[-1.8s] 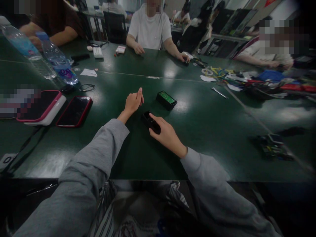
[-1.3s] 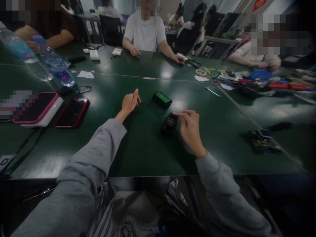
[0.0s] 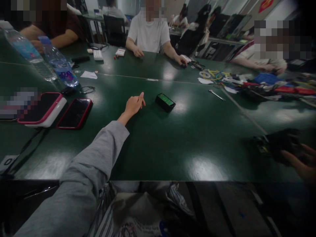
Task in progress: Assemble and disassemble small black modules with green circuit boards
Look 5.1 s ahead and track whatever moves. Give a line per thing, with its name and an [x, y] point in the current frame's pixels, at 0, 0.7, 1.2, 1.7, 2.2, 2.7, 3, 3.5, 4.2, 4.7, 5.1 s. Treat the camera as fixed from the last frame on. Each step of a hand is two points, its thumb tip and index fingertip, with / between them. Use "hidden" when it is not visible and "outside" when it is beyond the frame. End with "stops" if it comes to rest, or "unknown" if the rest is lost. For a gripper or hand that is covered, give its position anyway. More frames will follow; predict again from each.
black plastic module case: [180, 116] [183, 106] [160, 102] [159, 103] [158, 103] [158, 102] [158, 102] [158, 103] [153, 107] [154, 105] [156, 105]
black plastic module case: [165, 104] [165, 104] [150, 100] [149, 100] [147, 99] [147, 98] [146, 98] [132, 94] stops
green circuit board with screen: [166, 100] [166, 100] [150, 97] [149, 96] [147, 95] [147, 95] [146, 94] [132, 91] stops
left hand: [144, 92]/[144, 106] [145, 94]/[145, 106] [146, 96]/[146, 93] [146, 99]/[146, 94] [142, 96]/[145, 94] [142, 96]/[145, 94] [140, 95]/[143, 93] [129, 90]/[132, 85] [150, 97]/[151, 97] stops

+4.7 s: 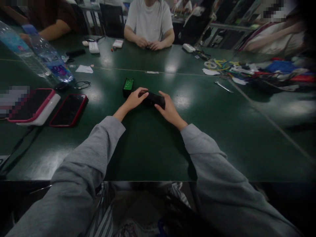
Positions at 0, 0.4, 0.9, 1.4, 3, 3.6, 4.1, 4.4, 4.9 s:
black plastic module case: [154, 99] [155, 100] [153, 101] [153, 101] [152, 101] [152, 96] [147, 100] [148, 100] [179, 78]
left hand: [148, 93]/[149, 90] [148, 92]/[148, 92] [147, 89]/[148, 91] [147, 90]/[149, 92] [149, 91]/[149, 93] [148, 84]/[159, 92] [150, 87]/[158, 91] [149, 86]/[158, 91] [139, 85]/[154, 88]
right hand: [156, 106]/[157, 92] [156, 106]/[159, 96] [157, 108]/[155, 97] [153, 108]/[156, 95] [156, 103]/[158, 96] [155, 105]/[153, 95] [144, 113]/[146, 95] [147, 109]/[149, 92] [172, 92]/[180, 77]

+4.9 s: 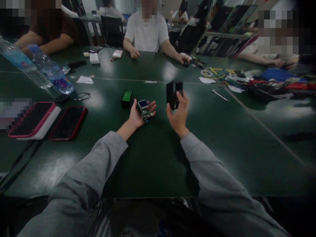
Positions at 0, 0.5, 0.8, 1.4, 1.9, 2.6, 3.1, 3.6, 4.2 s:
green circuit board with screen: [145, 111] [144, 110] [144, 110] [144, 110] [144, 107] [161, 96] stops
black plastic module case: [127, 99] [127, 99] [127, 99] [127, 99] [127, 99] [127, 99] [127, 99] [137, 98] [136, 100]
left hand: [137, 98]/[151, 101] [135, 99]/[148, 100] [136, 99]/[148, 100] [137, 98]/[148, 99] [137, 98]/[148, 99] [151, 104]/[153, 101] [131, 97]/[125, 92] [133, 95]/[132, 93] [132, 91]/[137, 97]
right hand: [168, 106]/[175, 92] [173, 102]/[175, 93] [172, 103]/[174, 95] [166, 102]/[166, 94] [142, 117]/[144, 101] [158, 103]/[161, 93] [138, 103]/[136, 95] [138, 98]/[141, 95] [134, 106]/[137, 91]

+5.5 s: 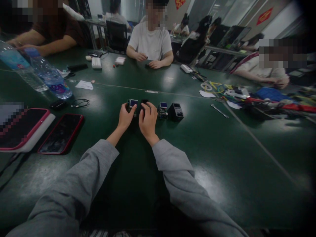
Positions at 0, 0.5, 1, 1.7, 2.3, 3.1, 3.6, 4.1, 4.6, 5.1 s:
left hand: [135, 105]/[130, 103] [129, 103]/[126, 103] [124, 102]/[124, 101] [136, 110]/[138, 106] [135, 110]/[139, 107] [149, 121]/[153, 112] [167, 143]/[167, 134] [168, 144]/[169, 133] [158, 127]/[159, 117] [160, 133]/[161, 134]
right hand: [142, 110]/[142, 104] [144, 112]/[143, 106] [143, 116]/[144, 107] [162, 116]/[163, 111] [166, 115]/[167, 108] [177, 114]/[176, 108] [165, 115]/[160, 112] [176, 113]/[172, 107] [177, 114]/[177, 109] [177, 114]/[180, 109]

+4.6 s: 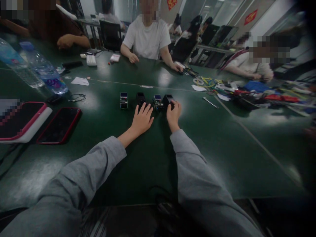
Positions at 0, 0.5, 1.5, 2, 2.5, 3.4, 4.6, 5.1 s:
black plastic module case: [168, 102] [169, 102] [168, 102] [169, 102] [167, 106] [169, 104] hidden [249, 163]
left hand: [154, 117]/[154, 107] [155, 122]/[156, 123] [154, 128]/[154, 133] stops
right hand: [171, 105]/[171, 101] [172, 105]/[174, 101] [172, 104]/[174, 100] [171, 104]/[174, 101] [177, 102]/[176, 104] [169, 103]/[176, 102] [227, 142]/[247, 127] [155, 110]/[157, 102]

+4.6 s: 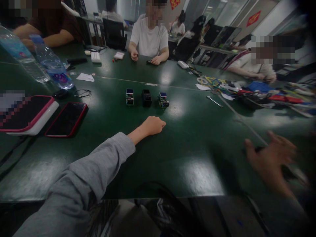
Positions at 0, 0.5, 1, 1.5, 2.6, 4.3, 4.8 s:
black plastic module case: hidden [260, 158] [260, 158] [260, 158] [260, 158] [260, 158] [246, 152]
right hand: [235, 138]/[256, 124] [161, 107]/[162, 99] [165, 105]/[166, 101] [169, 102]/[168, 101] [171, 101]/[171, 98] unknown

